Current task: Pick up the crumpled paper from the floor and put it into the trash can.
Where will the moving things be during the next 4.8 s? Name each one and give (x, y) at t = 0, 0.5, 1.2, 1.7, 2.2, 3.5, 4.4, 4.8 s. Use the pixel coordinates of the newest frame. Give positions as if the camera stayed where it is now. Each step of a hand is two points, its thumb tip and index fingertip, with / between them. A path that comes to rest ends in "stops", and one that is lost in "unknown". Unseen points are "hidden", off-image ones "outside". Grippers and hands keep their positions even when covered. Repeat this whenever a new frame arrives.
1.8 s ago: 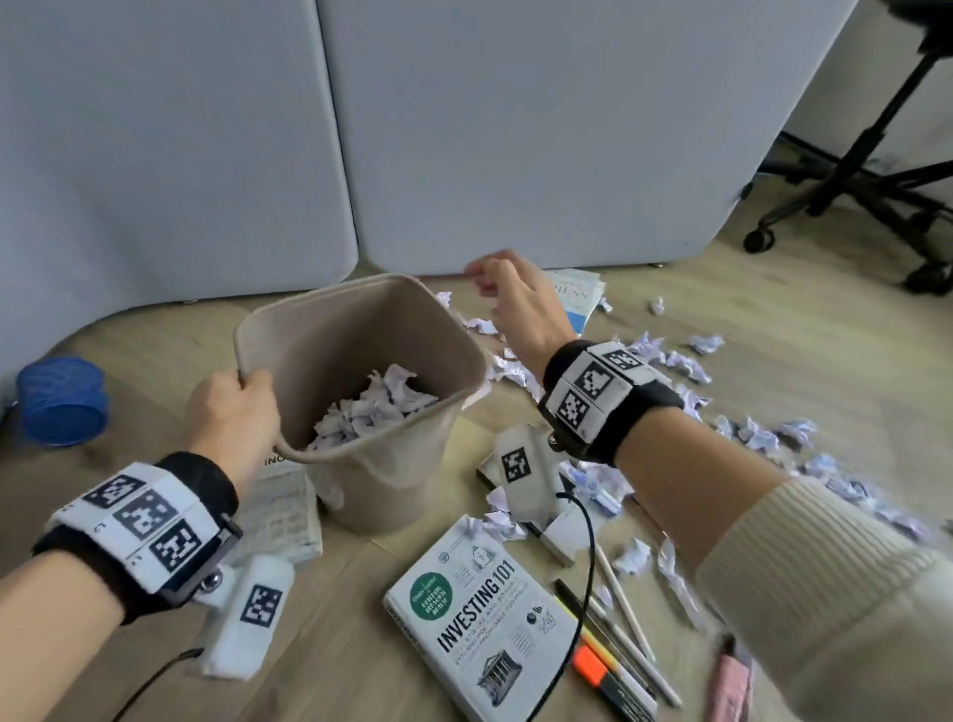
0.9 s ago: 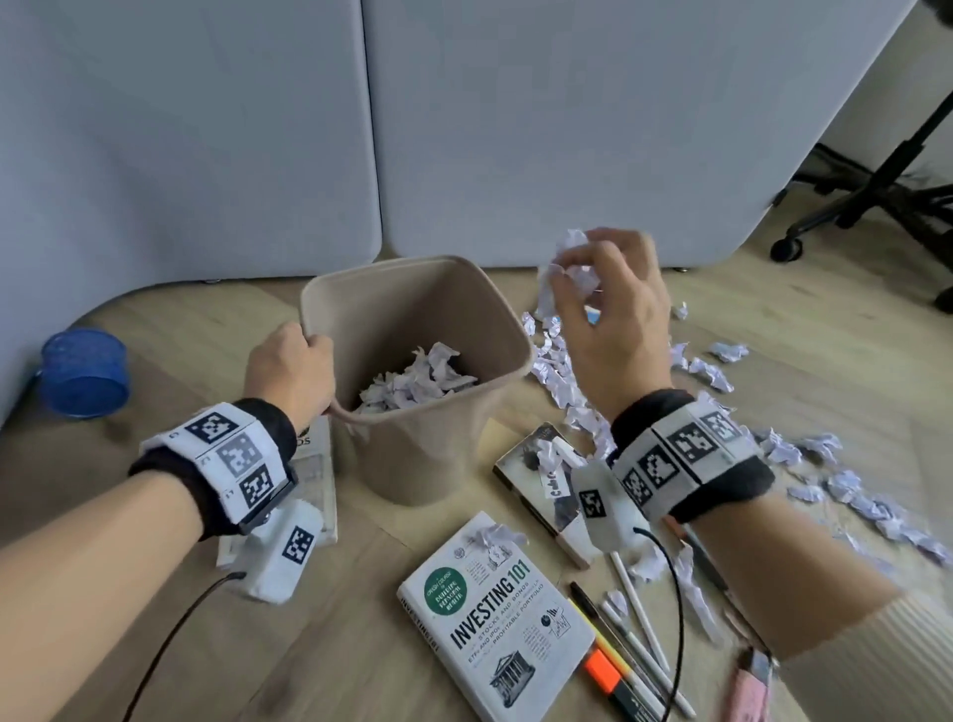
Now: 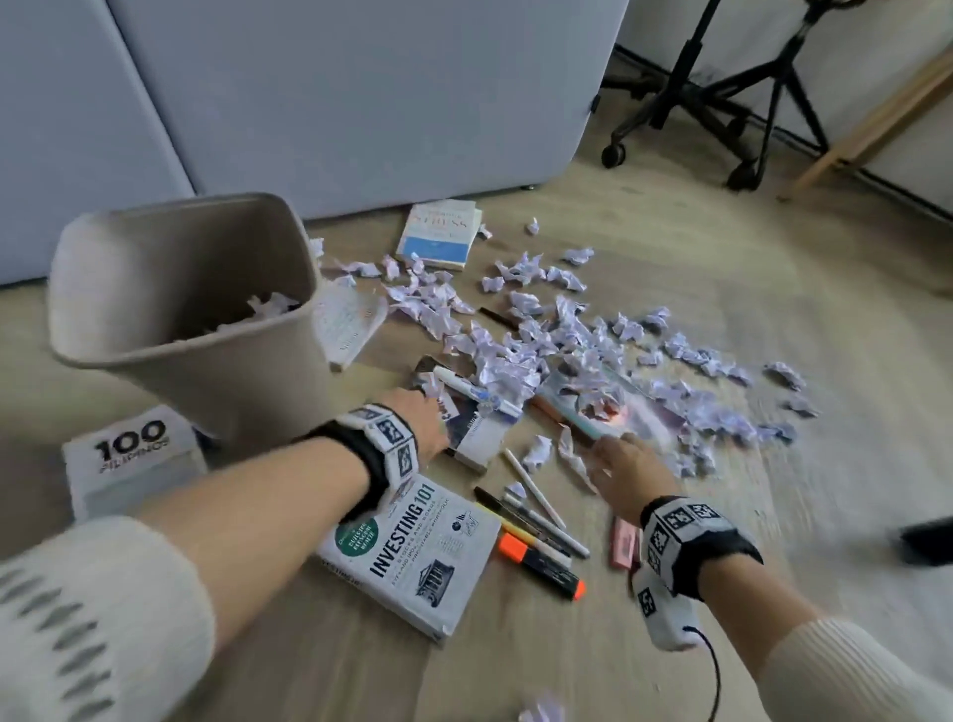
pink highlighter: (624, 542) (624, 542) (624, 542) (624, 542) (624, 542) (624, 542) (627, 529) (609, 520)
left hand: (452, 431)/(428, 414) (520, 579)/(539, 571) (531, 489)/(551, 465) (510, 478)/(509, 473) (525, 514)/(507, 490) (551, 439)/(550, 437) (598, 532)/(615, 494) (594, 440)/(599, 434)
right hand: (590, 464)/(593, 456) (560, 571)/(585, 589) (642, 525)/(648, 531) (657, 498)/(647, 488) (667, 490)/(680, 498) (771, 501)/(767, 508) (718, 430)/(724, 426) (682, 398)/(689, 392)

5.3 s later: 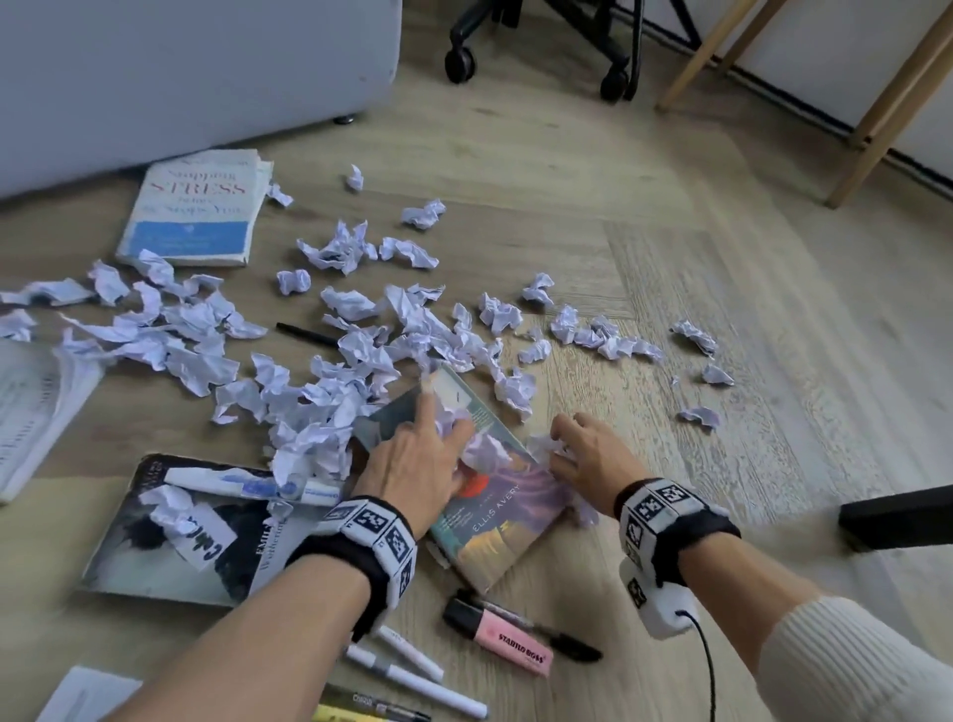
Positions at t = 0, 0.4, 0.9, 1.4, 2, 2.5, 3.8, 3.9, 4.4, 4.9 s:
large bunch of crumpled paper: (320, 417) (360, 386) (280, 418) outside outside outside hidden hidden hidden hidden
colorful book with orange circle: (479, 488) (458, 485) stops
white and blue correction pen: (253, 485) (253, 485) (253, 485) (253, 485) (253, 485) (253, 485) (279, 520) (289, 510) (286, 522) (277, 511)
left hand: (466, 462)/(452, 429) (326, 382)/(303, 379) (242, 405)/(241, 411) unknown
right hand: (551, 453)/(559, 441) (399, 365)/(397, 333) (321, 436)/(316, 421) outside unknown

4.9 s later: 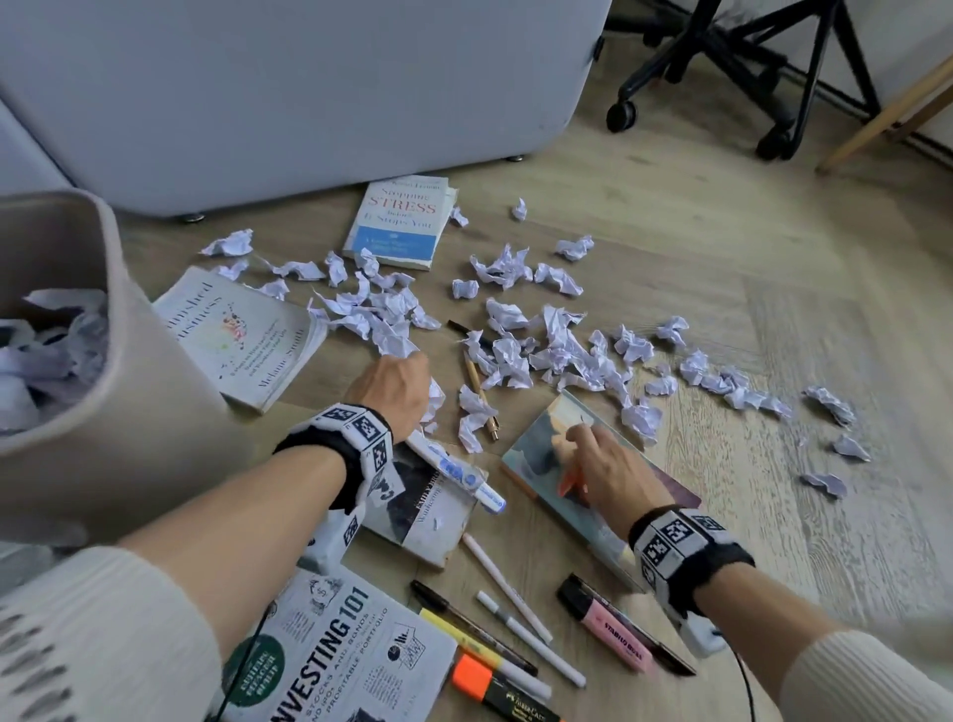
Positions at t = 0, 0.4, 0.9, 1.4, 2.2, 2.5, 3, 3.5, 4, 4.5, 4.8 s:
beige trash can: (97, 380) (97, 380) (97, 380) (97, 380) (97, 380) (97, 380) (97, 380) (97, 380) (97, 380) (97, 380) (145, 384)
bunch of crumpled paper: (573, 354) (573, 354) (573, 354) (573, 354) (527, 346) (508, 343) (498, 327) (290, 1) outside outside hidden
handful of crumpled paper: (380, 313) (380, 313) (380, 313) (380, 313) (389, 304) (396, 315) (411, 314) (184, 51) outside hidden hidden
left hand: (416, 367)/(411, 381) (445, 403)/(408, 370) (403, 395)/(411, 385) (349, 367)/(330, 398) (426, 318)/(359, 292) (409, 335)/(387, 311) (405, 322)/(405, 315) (177, 77)/(135, 119) outside outside outside
right hand: (582, 482)/(574, 447) (450, 434)/(464, 388) (470, 383)/(452, 372) (407, 417)/(413, 405) (490, 336)/(549, 314) (487, 365)/(525, 347) (502, 346)/(522, 346) (293, 70)/(315, 129) outside outside outside

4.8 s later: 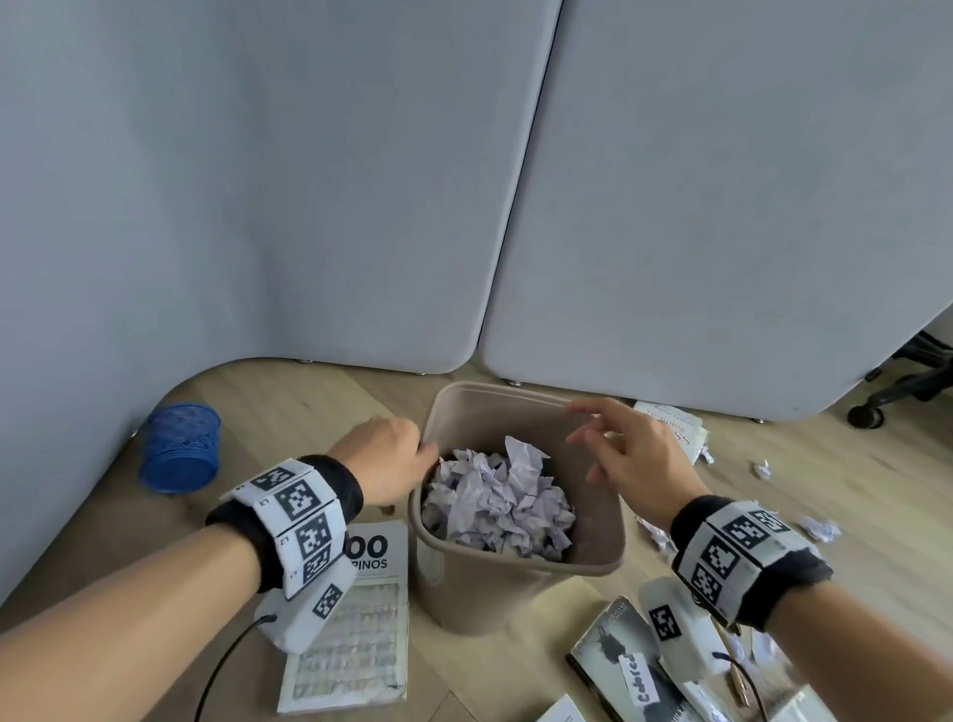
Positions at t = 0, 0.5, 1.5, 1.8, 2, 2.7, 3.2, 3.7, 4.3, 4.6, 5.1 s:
beige trash can: (509, 509) (387, 365) (330, 373) (330, 373) (330, 373) (330, 373) (330, 373) (330, 373) hidden hidden hidden
handful of crumpled paper scraps: hidden hidden (537, 420) (537, 420) (537, 420) (559, 443) (561, 456) (622, 497) (663, 523) (681, 535) (718, 564)
wad of crumpled paper scraps: hidden hidden (590, 458) (590, 458) (590, 458) (592, 459) (593, 462) (647, 477) (705, 534) (713, 553) (732, 590)
left hand: (435, 435)/(399, 468) (302, 333)/(293, 362) (570, 483)/(557, 456) (551, 487)/(525, 486) (553, 454)/(525, 451) (549, 445)/(550, 444) (567, 462)/(554, 452) (640, 503)/(605, 492) (685, 550)/(660, 499) (665, 534)/(673, 531) (733, 598)/(720, 553)
right hand: (589, 430)/(567, 411) (579, 431)/(587, 417) (648, 497)/(647, 484) (609, 507)/(617, 460) (583, 492)/(615, 440) (597, 462)/(603, 464) (598, 466)/(601, 459) (638, 468)/(645, 462) (695, 520)/(708, 519) (712, 522)/(718, 531) (750, 594)/(738, 570)

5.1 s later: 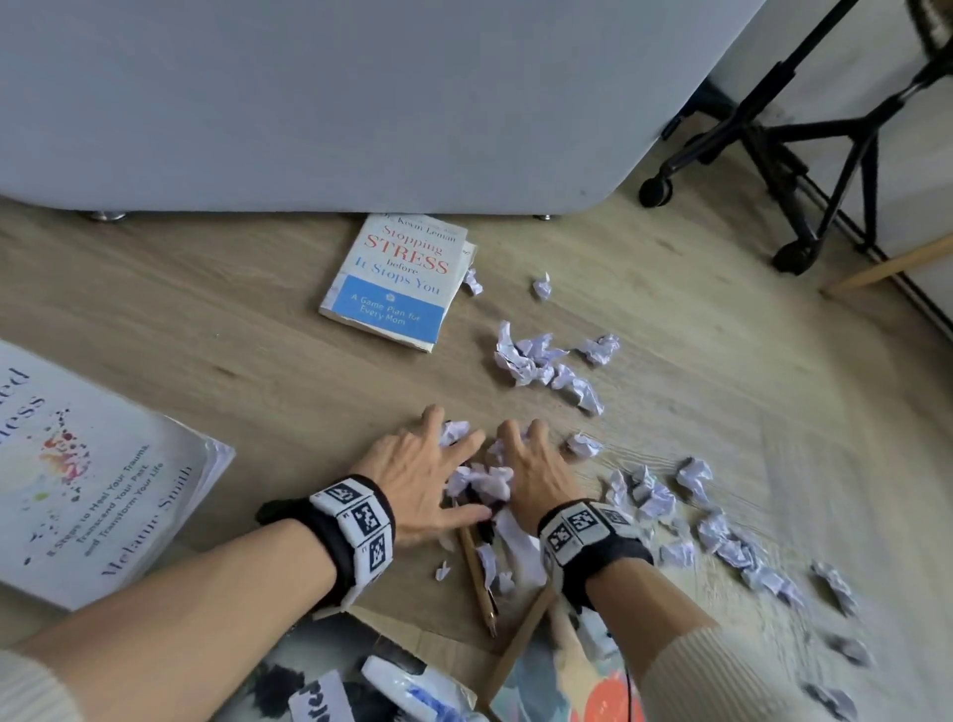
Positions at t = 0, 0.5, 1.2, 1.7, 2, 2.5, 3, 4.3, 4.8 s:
handful of crumpled paper scraps: (465, 459) (443, 457) (431, 552) (478, 575) (436, 580) (414, 564) (381, 578) hidden hidden
wad of crumpled paper scraps: (502, 454) (578, 448) (611, 511) (560, 539) (525, 536) (541, 537) (479, 587) hidden hidden
left hand: (482, 503)/(473, 434) (415, 465)/(441, 433) (466, 526)/(412, 538) (481, 598)/(509, 575) (471, 561)/(458, 563) (434, 589)/(425, 540) (416, 539)/(408, 543) unknown
right hand: (514, 469)/(501, 442) (592, 436)/(596, 413) (604, 529)/(597, 493) (557, 549)/(566, 532) (531, 558)/(525, 501) (540, 558)/(528, 532) (473, 605)/(475, 587) unknown

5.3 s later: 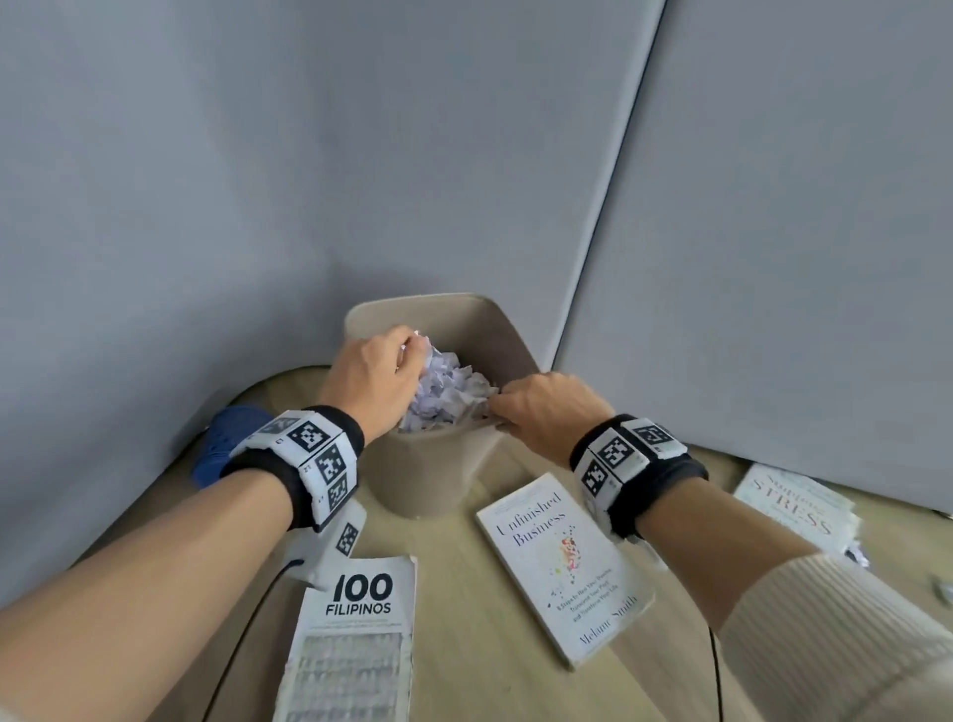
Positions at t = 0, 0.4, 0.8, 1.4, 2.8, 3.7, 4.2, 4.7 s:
beige trash can: (435, 405) (671, 434) (843, 583) outside stops
left hand: (419, 337)/(415, 365) (673, 435)/(604, 434) (878, 613)/(822, 574) outside outside outside outside outside
right hand: (496, 422)/(489, 405) (768, 451)/(789, 452) outside outside outside outside outside outside

